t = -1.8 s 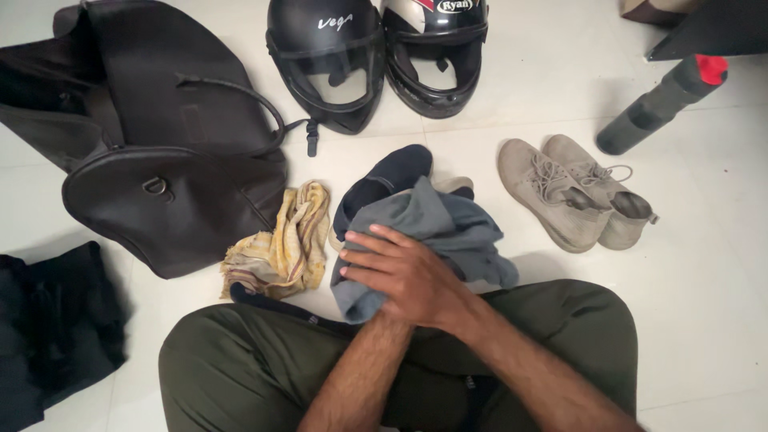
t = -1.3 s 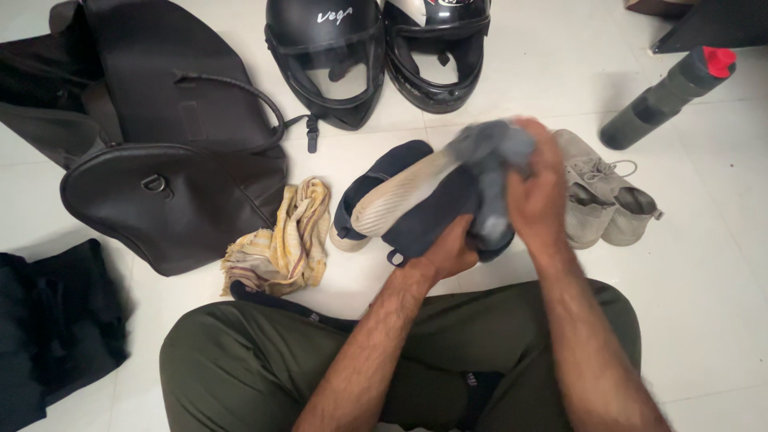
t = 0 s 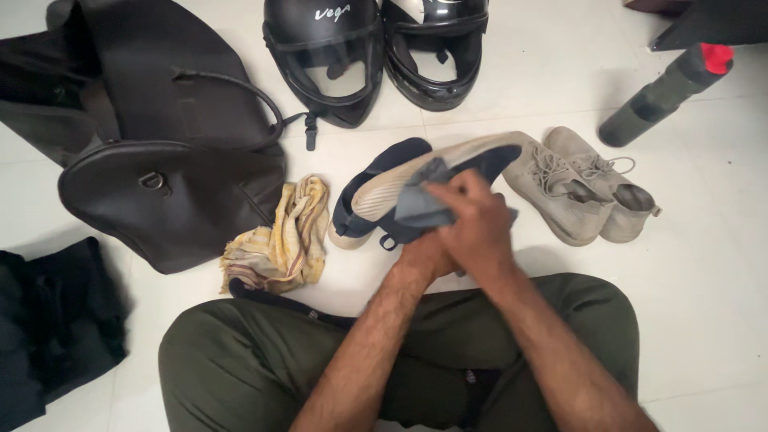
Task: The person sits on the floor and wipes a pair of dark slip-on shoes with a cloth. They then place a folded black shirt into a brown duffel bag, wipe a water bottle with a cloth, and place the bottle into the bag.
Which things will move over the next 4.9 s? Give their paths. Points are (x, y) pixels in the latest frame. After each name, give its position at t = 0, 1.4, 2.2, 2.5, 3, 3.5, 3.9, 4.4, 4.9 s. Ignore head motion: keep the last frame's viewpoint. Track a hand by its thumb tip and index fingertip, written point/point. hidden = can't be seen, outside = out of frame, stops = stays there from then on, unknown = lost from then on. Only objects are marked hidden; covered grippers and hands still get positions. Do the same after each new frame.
navy slip-on shoe: (438, 186) (444, 114) (404, 118) (394, 124) (372, 142) (471, 159) (426, 128) (467, 126) (442, 212)
grey-blue cloth: (432, 202) (445, 198) (438, 203) (436, 194) (440, 262) (379, 246) (419, 294) (419, 294) (520, 206)
left hand: (480, 247)/(487, 205) (358, 145)/(438, 134) (424, 160)/(418, 137) (412, 157)/(413, 142) (368, 148)/(375, 148) (440, 155)/(478, 162) (411, 134)/(415, 123) (456, 177)/(453, 167) (489, 243)/(498, 228)
right hand: (451, 214)/(429, 183) (479, 171)/(475, 108) (474, 153)/(460, 83) (438, 161)/(454, 99) (454, 239)/(474, 202) (521, 208)/(473, 190) (513, 204)/(443, 208) (488, 209)/(434, 219) (477, 213)/(472, 198)

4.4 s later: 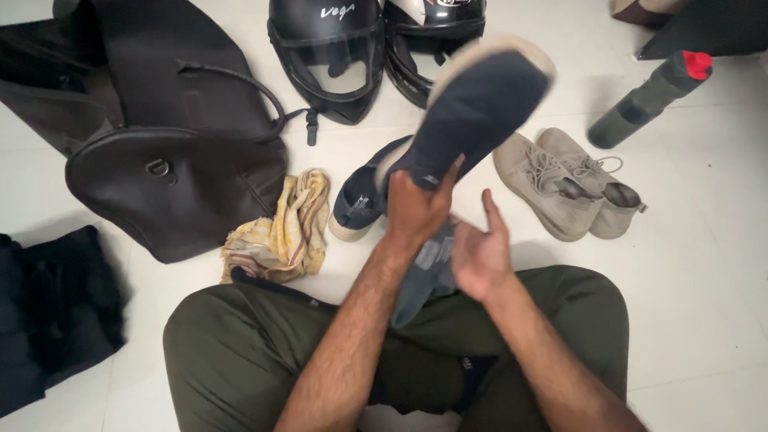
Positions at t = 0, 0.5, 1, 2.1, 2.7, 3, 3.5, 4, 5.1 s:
navy slip-on shoe: (468, 114) (441, 203) (445, 170) (448, 185) (465, 164) (472, 184) (472, 191) (473, 176) (460, 168)
grey-blue cloth: (426, 274) (516, 185) (469, 192) (476, 173) (456, 211) (516, 180) (515, 175) (462, 195) (453, 197)
left hand: (457, 163)/(454, 153) (487, 233)/(496, 219) (465, 217)/(456, 205) (469, 209)/(470, 209) (424, 178)/(452, 178) (467, 189)/(485, 204) (452, 178)/(473, 187) (425, 178)/(430, 216) (401, 170)/(459, 177)
right hand: (486, 197)/(434, 207) (475, 199)/(471, 185) (448, 198)/(436, 194) (486, 186)/(479, 174) (453, 214)/(457, 200) (521, 149)/(532, 142) (520, 148)/(521, 142) (466, 182)/(461, 167) (449, 206)/(454, 187)

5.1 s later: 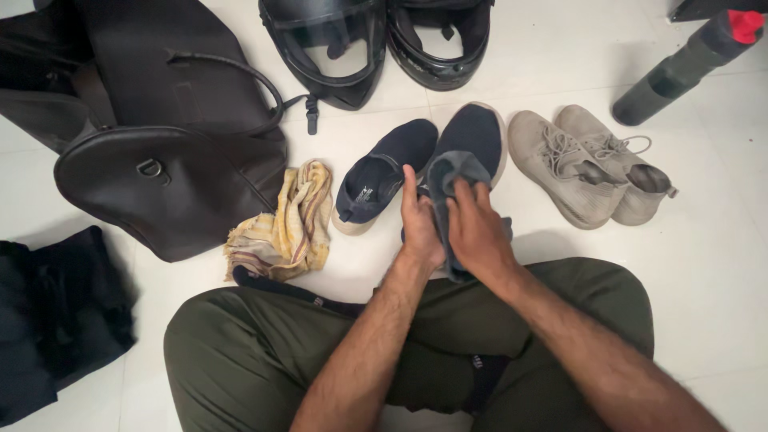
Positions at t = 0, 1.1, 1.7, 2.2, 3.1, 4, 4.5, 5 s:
navy slip-on shoe: (466, 162) (489, 180) (462, 196) (442, 215) (446, 160) (442, 171) (454, 190) (448, 195)
navy slip-on shoe: (382, 174) (382, 174) (382, 174) (382, 174) (382, 174) (382, 174) (396, 194) (394, 197)
grey-blue cloth: (458, 198) (465, 210) (479, 228) (473, 199) (522, 230) (501, 249) stops
beige lace-up shoe: (564, 170) (564, 170) (564, 170) (564, 170) (564, 170) (525, 160) (497, 158) (490, 152)
beige lace-up shoe: (617, 166) (617, 166) (617, 166) (617, 166) (617, 166) (574, 161) (542, 162) (538, 167)
left hand: (403, 166)/(464, 171) (490, 255)/(495, 225) (480, 269)/(488, 238) (483, 263)/(489, 232) (468, 210)/(460, 186) (476, 202)/(471, 184) (379, 207)/(369, 201) (380, 209)/(366, 190)
right hand: (454, 202)/(459, 182) (453, 212)/(453, 209) (416, 245)/(391, 224) (477, 186)/(464, 167) (552, 219)/(547, 205) (558, 179)/(583, 183) (537, 180)/(540, 174) (455, 262)/(459, 205)

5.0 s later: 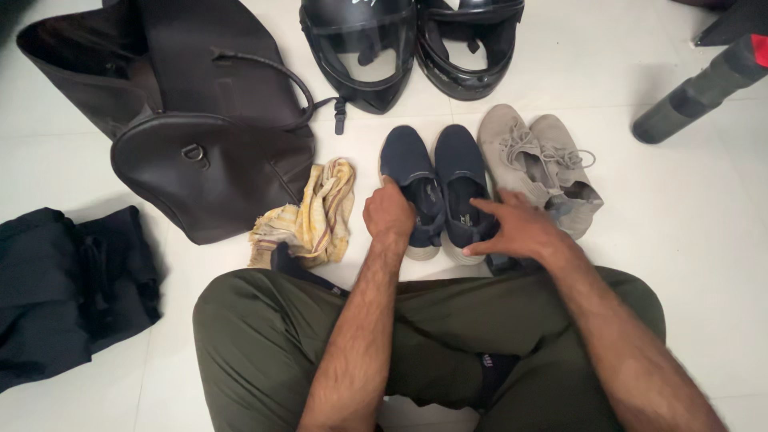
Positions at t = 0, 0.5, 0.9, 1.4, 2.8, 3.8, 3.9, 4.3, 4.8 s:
navy slip-on shoe: (464, 190) (459, 182) (440, 161) stops
navy slip-on shoe: (412, 190) (408, 187) (387, 189) stops
black garment: (46, 294) (46, 294) (46, 294) (46, 294) outside (169, 168) (189, 141) (311, 56) (305, 49)
brown duffel bag: (186, 114) (186, 114) (186, 114) (186, 114) (186, 114) (186, 114) (186, 114) (170, 95) (187, 95)
left hand: (398, 201)/(385, 182) (404, 209)/(384, 177) (308, 177)/(307, 133) (127, 254)/(32, 219) outside (198, 264)/(165, 213) (187, 233)/(175, 190) (178, 67)/(125, 53) (212, 142)/(198, 148)
right hand: (468, 255)/(475, 200) (455, 229)/(467, 187) (416, 218)/(415, 194) (228, 228)/(213, 182) (69, 248)/(129, 260) (226, 182)/(205, 177) (246, 151)/(224, 148) (323, 66)/(298, 49) (310, 56)/(279, 22)

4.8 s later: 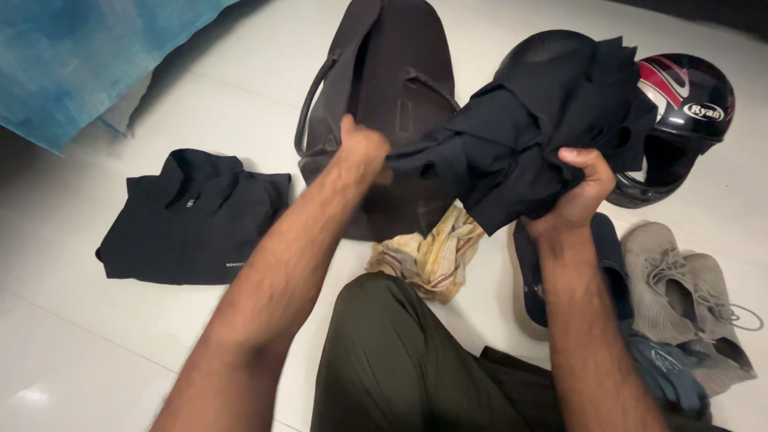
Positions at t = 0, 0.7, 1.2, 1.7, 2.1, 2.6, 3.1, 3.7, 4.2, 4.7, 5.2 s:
black garment: (540, 134) (518, 125) (400, 75) (399, 113) (393, 124) (393, 114) (377, 118) (386, 125) (397, 115) (392, 114) (396, 124)
brown duffel bag: (382, 120) (366, 153) (344, 193) (351, 166) (365, 153) (362, 155) (372, 163) (370, 158) (378, 151) (375, 151) (377, 157)
left hand: (392, 168)/(374, 167) (361, 183)/(342, 180) (437, 164)/(430, 151) (453, 183)/(440, 172) (404, 219)/(404, 206) (429, 216)/(383, 210) (337, 149)/(335, 137) (354, 121)/(322, 91) (375, 126)/(348, 86) (429, 172)/(433, 118) (352, 120)/(336, 106)
right hand: (569, 151)/(543, 110) (554, 148)/(531, 103) (482, 59)/(465, 49) (431, 107)/(429, 111) (420, 138)/(414, 124) (411, 145)/(413, 147) (400, 121)/(438, 119) (412, 119)/(451, 89) (467, 106)/(498, 131) (464, 114)/(480, 120) (463, 128)/(443, 84)

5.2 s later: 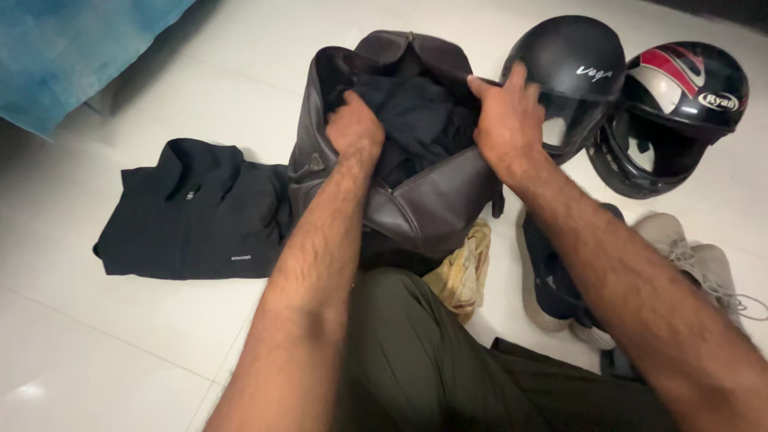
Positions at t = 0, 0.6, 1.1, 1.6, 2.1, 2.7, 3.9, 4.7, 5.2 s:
black garment: (414, 120) (397, 92) (396, 119) (396, 119) (396, 119) hidden hidden hidden hidden
folded black collared shirt: (192, 214) (192, 214) (192, 214) (201, 211) (143, 171) (401, 80) (393, 110) (408, 112) (426, 112)
brown duffel bag: (398, 156) (401, 158) (388, 156) (389, 166) (389, 166) (389, 166) (388, 193) (396, 186) (404, 183)
left hand: (367, 115)/(350, 100) (417, 145)/(416, 108) (353, 149)/(333, 162) (201, 235)/(193, 262) (131, 183)/(141, 162) (347, 81)/(377, 85) (371, 166)/(349, 189) (400, 166)/(416, 100) (417, 177)/(443, 133)
right hand: (490, 127)/(470, 80) (427, 163)/(424, 151) (415, 214)/(419, 195) (396, 214)/(393, 191) (439, 147)/(424, 128) (503, 37)/(466, 44) (441, 78)/(437, 81) (493, 201)/(485, 188) (506, 183)/(509, 173)

